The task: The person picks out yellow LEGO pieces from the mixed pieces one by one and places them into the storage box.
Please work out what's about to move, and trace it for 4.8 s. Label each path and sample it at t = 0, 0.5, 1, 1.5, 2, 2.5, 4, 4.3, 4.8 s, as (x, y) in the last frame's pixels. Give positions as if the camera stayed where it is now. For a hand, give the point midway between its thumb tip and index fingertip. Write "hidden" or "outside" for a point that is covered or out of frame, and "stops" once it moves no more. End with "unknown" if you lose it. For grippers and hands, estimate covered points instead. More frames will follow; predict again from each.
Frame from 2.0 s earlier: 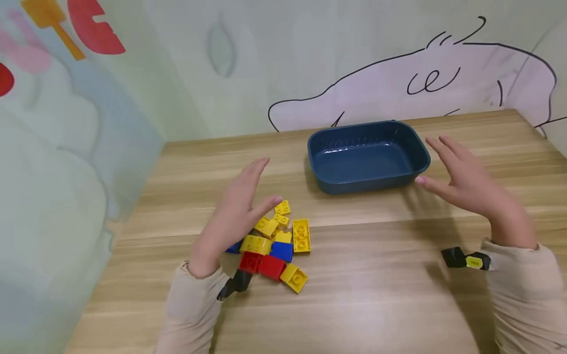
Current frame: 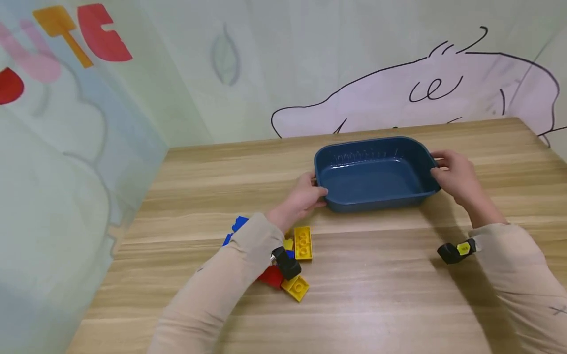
dark blue storage box: (377, 174) (389, 186) (394, 201) (397, 215) (400, 227) (401, 235) stops
long yellow LEGO brick: (303, 243) (303, 243) (303, 243) (303, 243) (303, 243) (303, 243) (310, 245) (309, 242) (304, 216)
left hand: (314, 182) (321, 194) (322, 211) (322, 224) (320, 234) (320, 241) (305, 248) (303, 243) (300, 217)
right hand: (417, 161) (430, 174) (438, 190) (444, 205) (448, 216) (451, 224) stops

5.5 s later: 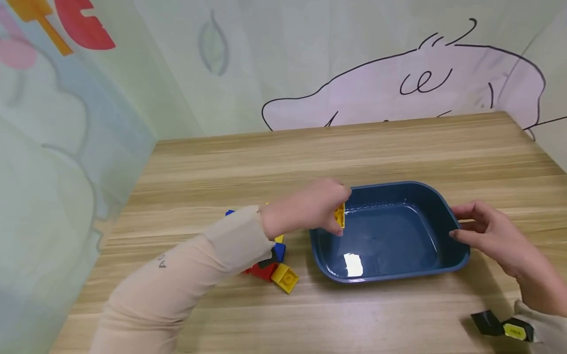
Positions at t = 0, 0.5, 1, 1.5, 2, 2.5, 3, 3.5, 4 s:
long yellow LEGO brick: (339, 215) (341, 231) (340, 235) (341, 235) (340, 235) (341, 231) (336, 230) stops
left hand: (331, 222) (335, 234) (332, 238) (334, 237) (337, 232) (341, 228) (327, 213) (306, 208) (286, 206)

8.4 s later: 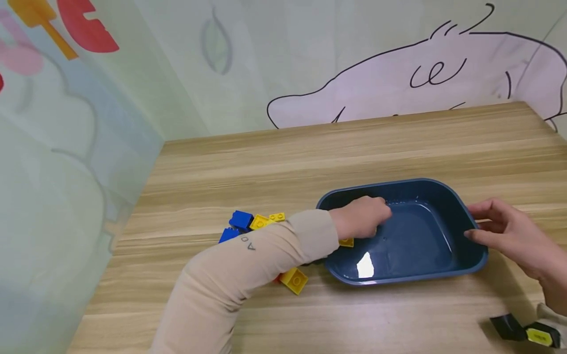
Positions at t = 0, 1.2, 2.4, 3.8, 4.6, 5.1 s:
small narrow yellow LEGO piece: (277, 217) (277, 217) hidden (283, 212) (287, 207) (293, 203)
left hand: (369, 225) (370, 224) (320, 200) (278, 221) (280, 215) (286, 208)

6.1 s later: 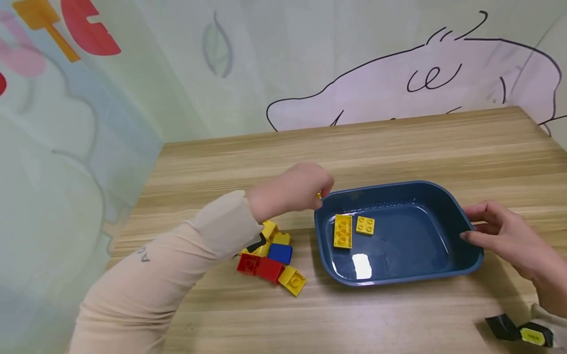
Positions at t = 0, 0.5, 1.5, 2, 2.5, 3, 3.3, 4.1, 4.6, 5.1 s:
small narrow yellow LEGO piece: (319, 195) (337, 198) (360, 234) (371, 251) (370, 246) (369, 241) (369, 238) (361, 239) stops
left hand: (312, 202) (328, 204) (363, 235) (360, 253) (361, 247) (362, 247) (362, 241) (312, 214) (274, 232) (268, 235)

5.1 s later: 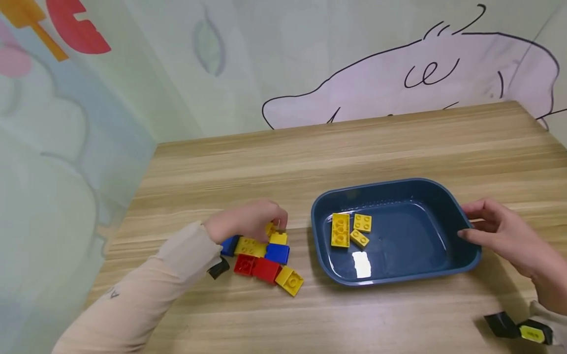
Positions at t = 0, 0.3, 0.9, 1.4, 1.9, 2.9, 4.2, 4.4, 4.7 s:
small flat yellow LEGO piece: (270, 229) (272, 226) (280, 216) (290, 206) (314, 200) hidden (381, 223) (383, 220) (385, 218)
left hand: (265, 236) (267, 234) (271, 220) (279, 217) (301, 211) (367, 204) (378, 217) stops

